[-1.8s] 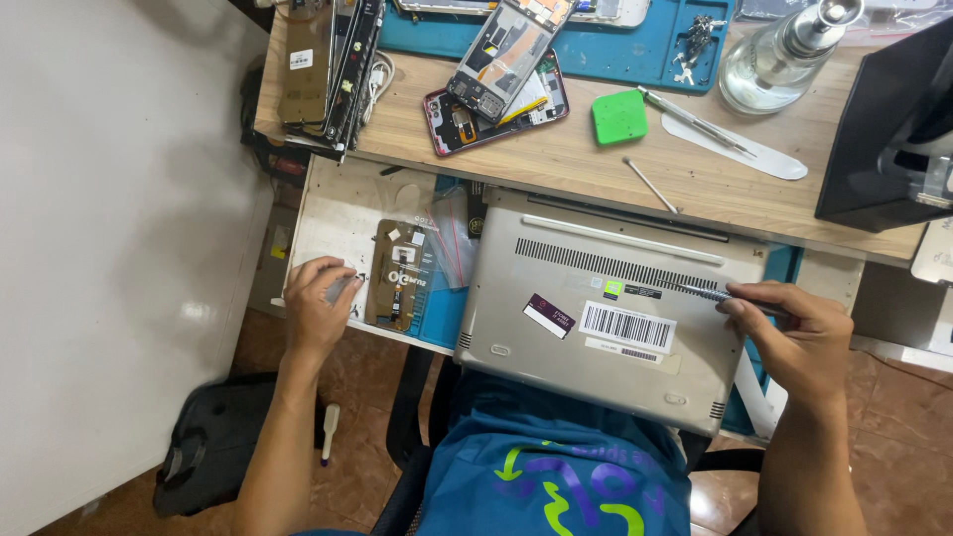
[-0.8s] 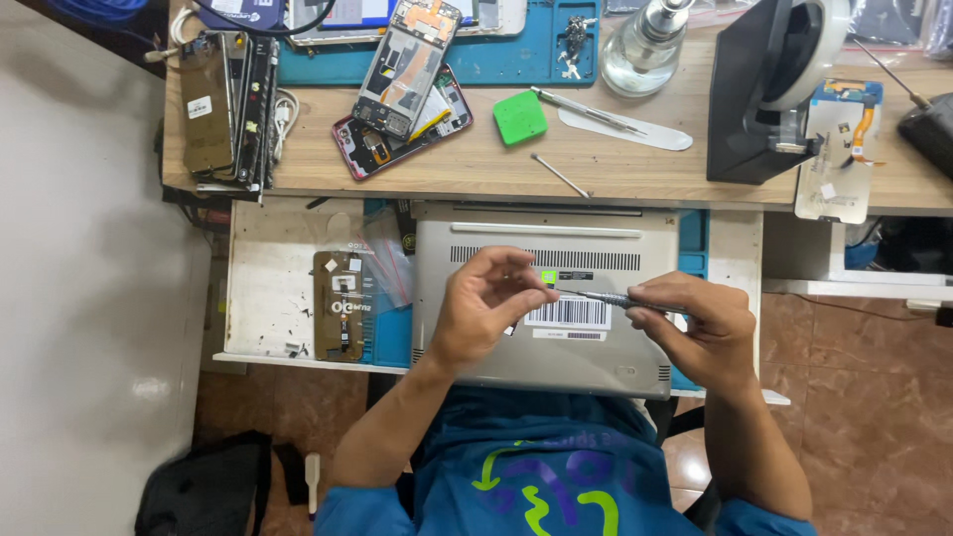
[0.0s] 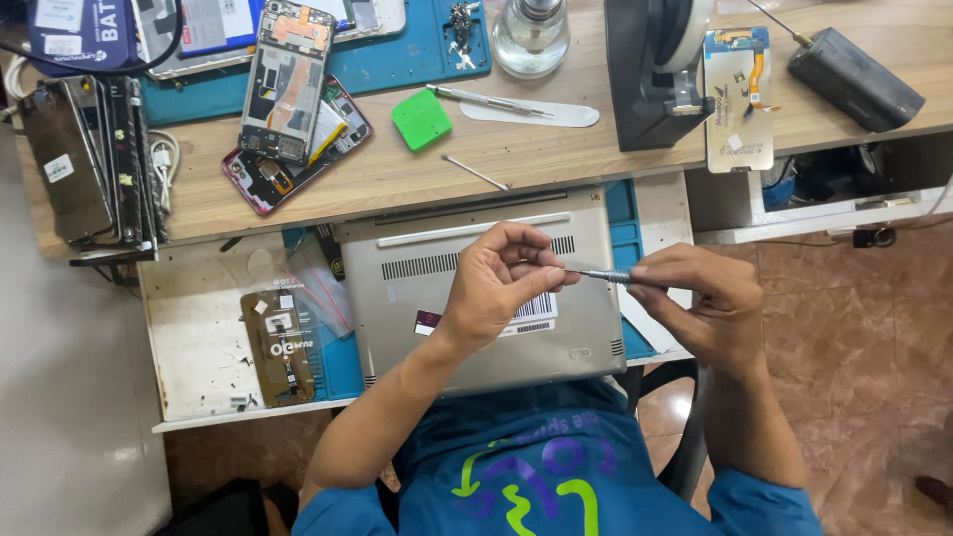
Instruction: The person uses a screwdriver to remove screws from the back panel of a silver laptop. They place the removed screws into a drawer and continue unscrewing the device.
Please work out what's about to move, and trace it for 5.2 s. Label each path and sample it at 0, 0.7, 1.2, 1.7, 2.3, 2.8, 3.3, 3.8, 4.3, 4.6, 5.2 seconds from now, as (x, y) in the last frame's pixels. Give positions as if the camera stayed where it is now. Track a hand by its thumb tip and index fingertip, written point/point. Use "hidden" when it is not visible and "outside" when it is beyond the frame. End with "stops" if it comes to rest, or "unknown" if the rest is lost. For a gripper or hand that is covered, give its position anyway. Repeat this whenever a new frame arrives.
silver precision screwdriver: (619, 277) (662, 295) (666, 297) (658, 293) (656, 292) (653, 292) (627, 293) stops
tiny dark screw: (561, 268) (603, 288) (614, 288) (614, 287) (614, 287) (614, 287) hidden hidden hidden hidden hidden
left hand: (560, 274)/(549, 242) (561, 251)/(591, 257) (573, 272)/(572, 249) (572, 271)/(571, 250) (571, 270)/(571, 250) (573, 271)/(571, 252) (556, 275)/(557, 255) (479, 299)/(475, 277) (447, 307)/(445, 288) (454, 309)/(459, 296) (480, 338)/(467, 307)
right hand: (631, 286)/(628, 273) (663, 298)/(663, 286) (671, 300)/(668, 292) (663, 296)/(659, 289) (663, 295)/(658, 288) (658, 295)/(655, 292) (636, 294)/(653, 302) (637, 297)/(643, 295) (632, 300)/(648, 300) (635, 298)/(657, 307) (634, 291)/(663, 312)

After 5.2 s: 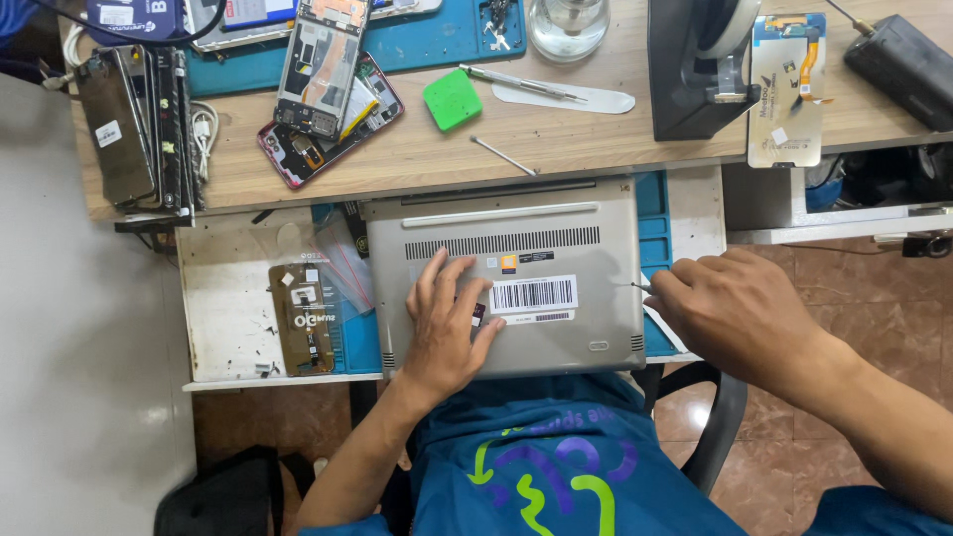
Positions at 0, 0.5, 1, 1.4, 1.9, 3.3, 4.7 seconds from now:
left hand: (501, 322)/(489, 290) (505, 311)/(482, 276) (494, 290)/(486, 290) (505, 309)/(502, 313) (522, 342)/(508, 360) (527, 340)/(469, 269) (530, 343)/(473, 272)
right hand: (662, 284)/(690, 308) (669, 291)/(667, 295) (657, 298)/(675, 310) (654, 308)/(683, 314) (661, 291)/(690, 309) (640, 295)/(687, 301) (656, 278)/(690, 295)

